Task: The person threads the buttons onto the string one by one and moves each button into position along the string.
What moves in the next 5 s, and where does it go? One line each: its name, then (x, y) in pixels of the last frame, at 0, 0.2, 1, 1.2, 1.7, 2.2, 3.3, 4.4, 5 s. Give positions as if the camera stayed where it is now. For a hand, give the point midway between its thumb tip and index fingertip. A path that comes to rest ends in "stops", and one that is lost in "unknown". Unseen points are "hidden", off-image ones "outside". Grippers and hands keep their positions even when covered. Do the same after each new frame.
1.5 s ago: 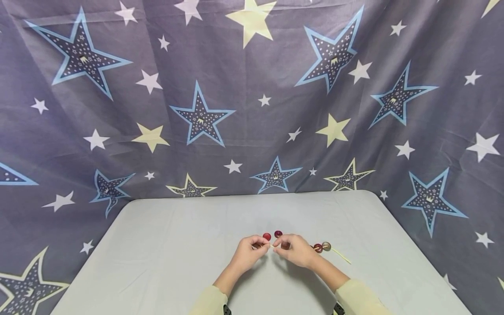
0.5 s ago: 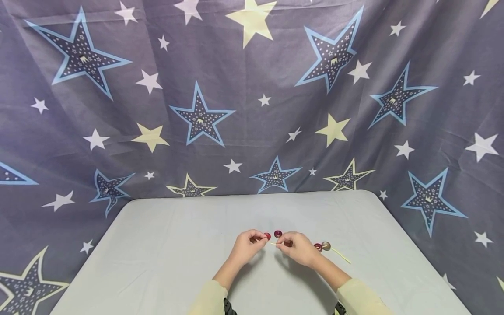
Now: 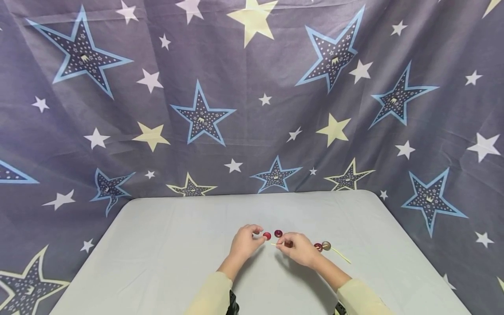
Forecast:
bright red button: (267, 235) (267, 235) (267, 235) (267, 236) (267, 235) (265, 235) (258, 236) (266, 244) (268, 246)
left hand: (259, 233) (260, 235) (263, 236) (263, 237) (264, 237) (261, 236) (255, 237) (262, 246) (264, 246)
right hand: (272, 246) (272, 247) (269, 254) (269, 256) (269, 257) (268, 257) (271, 255) (271, 249) (270, 249)

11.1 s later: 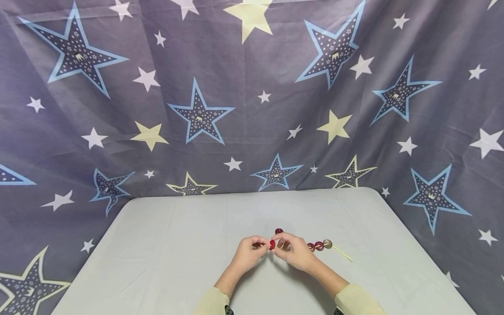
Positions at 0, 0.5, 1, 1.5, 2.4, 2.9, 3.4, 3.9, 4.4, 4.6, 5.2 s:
bright red button: (272, 245) (275, 245) (276, 246) (280, 246) (293, 248) (297, 250) (295, 250) (294, 251) hidden hidden hidden
yellow string with threaded buttons: (315, 246) (316, 246) (316, 246) (318, 246) (304, 249) (306, 249) (306, 248) (306, 247) (317, 246) stops
right hand: (267, 244) (270, 245) (272, 246) (275, 247) (287, 247) (292, 250) (293, 249) (288, 245) (271, 243) (269, 243) (273, 246)

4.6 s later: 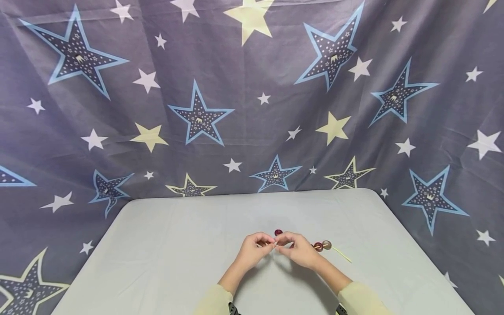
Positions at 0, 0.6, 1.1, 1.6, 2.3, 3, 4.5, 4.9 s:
dark maroon button: (278, 232) (278, 232) (278, 232) (278, 232) (278, 232) (278, 233) (264, 237) (264, 238)
left hand: (269, 244) (270, 244) (270, 241) (268, 233) (273, 232) (274, 233) (261, 238) (260, 239)

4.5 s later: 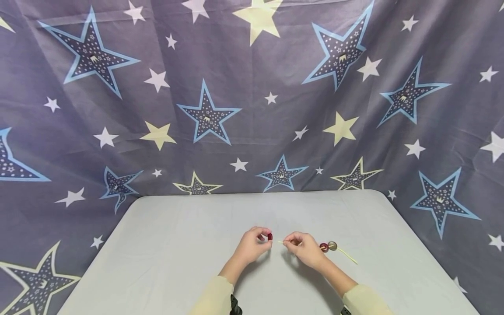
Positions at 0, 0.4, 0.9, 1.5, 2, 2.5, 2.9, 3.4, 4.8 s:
dark maroon button: (269, 236) (270, 237) (273, 241) (277, 241) stops

